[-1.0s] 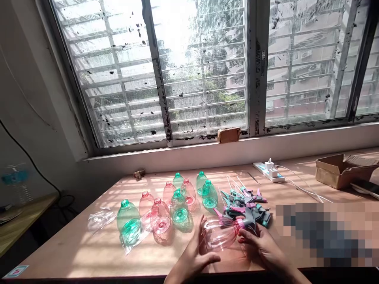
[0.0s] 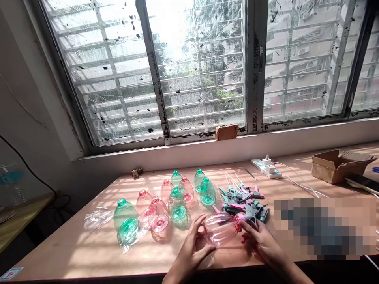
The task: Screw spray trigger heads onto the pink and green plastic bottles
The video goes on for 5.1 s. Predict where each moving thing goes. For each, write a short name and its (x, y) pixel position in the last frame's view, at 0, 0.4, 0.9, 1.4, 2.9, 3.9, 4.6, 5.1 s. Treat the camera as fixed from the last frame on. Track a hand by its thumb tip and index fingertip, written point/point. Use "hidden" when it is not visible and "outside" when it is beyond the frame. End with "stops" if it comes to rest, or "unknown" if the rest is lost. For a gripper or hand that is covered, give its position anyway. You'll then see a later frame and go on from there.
left hand: (215, 249)/(207, 217) (206, 234)/(204, 216) (216, 252)/(205, 215) (218, 256)/(201, 217) (217, 261)/(207, 219) (217, 262)/(201, 215) (218, 262)/(203, 217) (213, 247)/(202, 215)

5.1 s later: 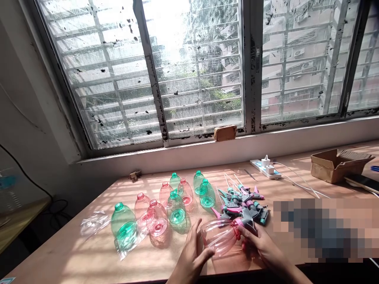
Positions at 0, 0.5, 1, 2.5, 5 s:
pink plastic bottle: (220, 237) (219, 236) (220, 235) (215, 232) hidden
gray and pink spray head: (247, 219) (246, 218) (246, 217) (235, 205) hidden
left hand: (213, 251)/(201, 218) (208, 244)/(204, 221) (211, 247)/(206, 222) (214, 253)/(202, 221) unknown
right hand: (238, 225)/(238, 230) (238, 226)/(237, 229) (238, 225)/(237, 227) (237, 229)/(234, 216) (235, 238)/(229, 241)

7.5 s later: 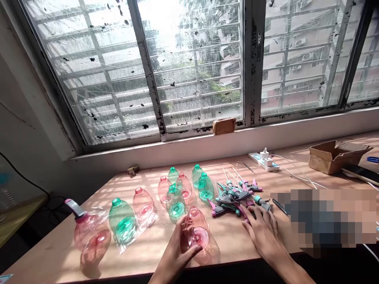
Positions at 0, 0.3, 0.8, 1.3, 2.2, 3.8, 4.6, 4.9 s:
pink plastic bottle: (197, 230) (196, 230) (198, 229) (192, 224) hidden hidden (208, 228) (208, 228)
gray and pink spray head: hidden hidden (260, 199) (255, 200) (257, 210) (243, 224) stops
right hand: (246, 219)/(240, 207) (244, 218)/(241, 205) (264, 202)/(251, 193) (251, 204)/(250, 209) (253, 202)/(249, 212) (240, 228)/(232, 222) stops

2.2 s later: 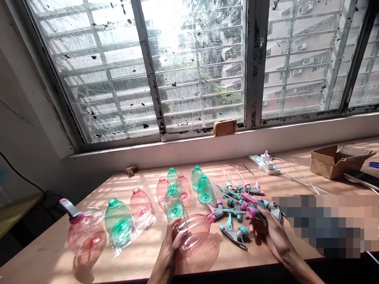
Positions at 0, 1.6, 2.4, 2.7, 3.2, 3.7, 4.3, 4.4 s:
gray and pink spray head: (258, 215) (244, 229) stops
right hand: (255, 207)/(249, 217) (240, 233)/(232, 226) (240, 230)/(233, 223) (240, 230)/(234, 226) stops

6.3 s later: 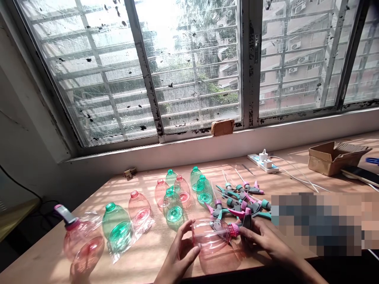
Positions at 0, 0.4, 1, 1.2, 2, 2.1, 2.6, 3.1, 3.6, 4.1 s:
pink plastic bottle: (211, 236) (210, 236) (211, 237) (210, 236) (212, 238) (212, 238) (212, 238) (212, 239) (214, 237) (226, 230)
gray and pink spray head: (245, 225) (244, 225) (244, 225) (244, 225) (245, 220) (245, 220) (245, 220) (245, 221) (246, 221) (255, 209)
left hand: (196, 246)/(193, 222) (191, 241)/(186, 216) (194, 246)/(188, 218) (189, 239)/(183, 214) (199, 256)/(195, 224) (199, 255)/(196, 224) (202, 265)/(192, 220) (201, 263)/(195, 223) (198, 244)/(198, 224) (219, 252)/(213, 219)
right hand: (239, 228)/(242, 233) (238, 229)/(240, 232) (238, 230)/(241, 234) (238, 230)/(242, 236) (239, 226)/(240, 233) (239, 226)/(240, 233) (239, 226)/(239, 230) (239, 225)/(241, 232) (240, 229)/(237, 225) (247, 219)/(246, 221)

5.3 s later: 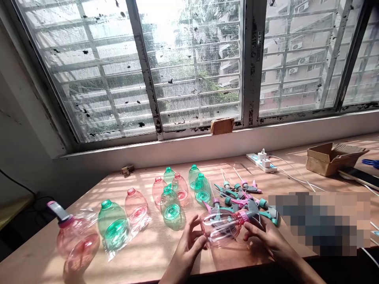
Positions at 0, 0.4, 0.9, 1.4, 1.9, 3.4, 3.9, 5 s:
left hand: (202, 238)/(199, 215) (206, 250)/(200, 215) (207, 244)/(203, 216) (208, 251)/(200, 216) (211, 255)/(200, 216) (209, 251)/(197, 213) (207, 246)/(203, 217) (215, 258)/(200, 217)

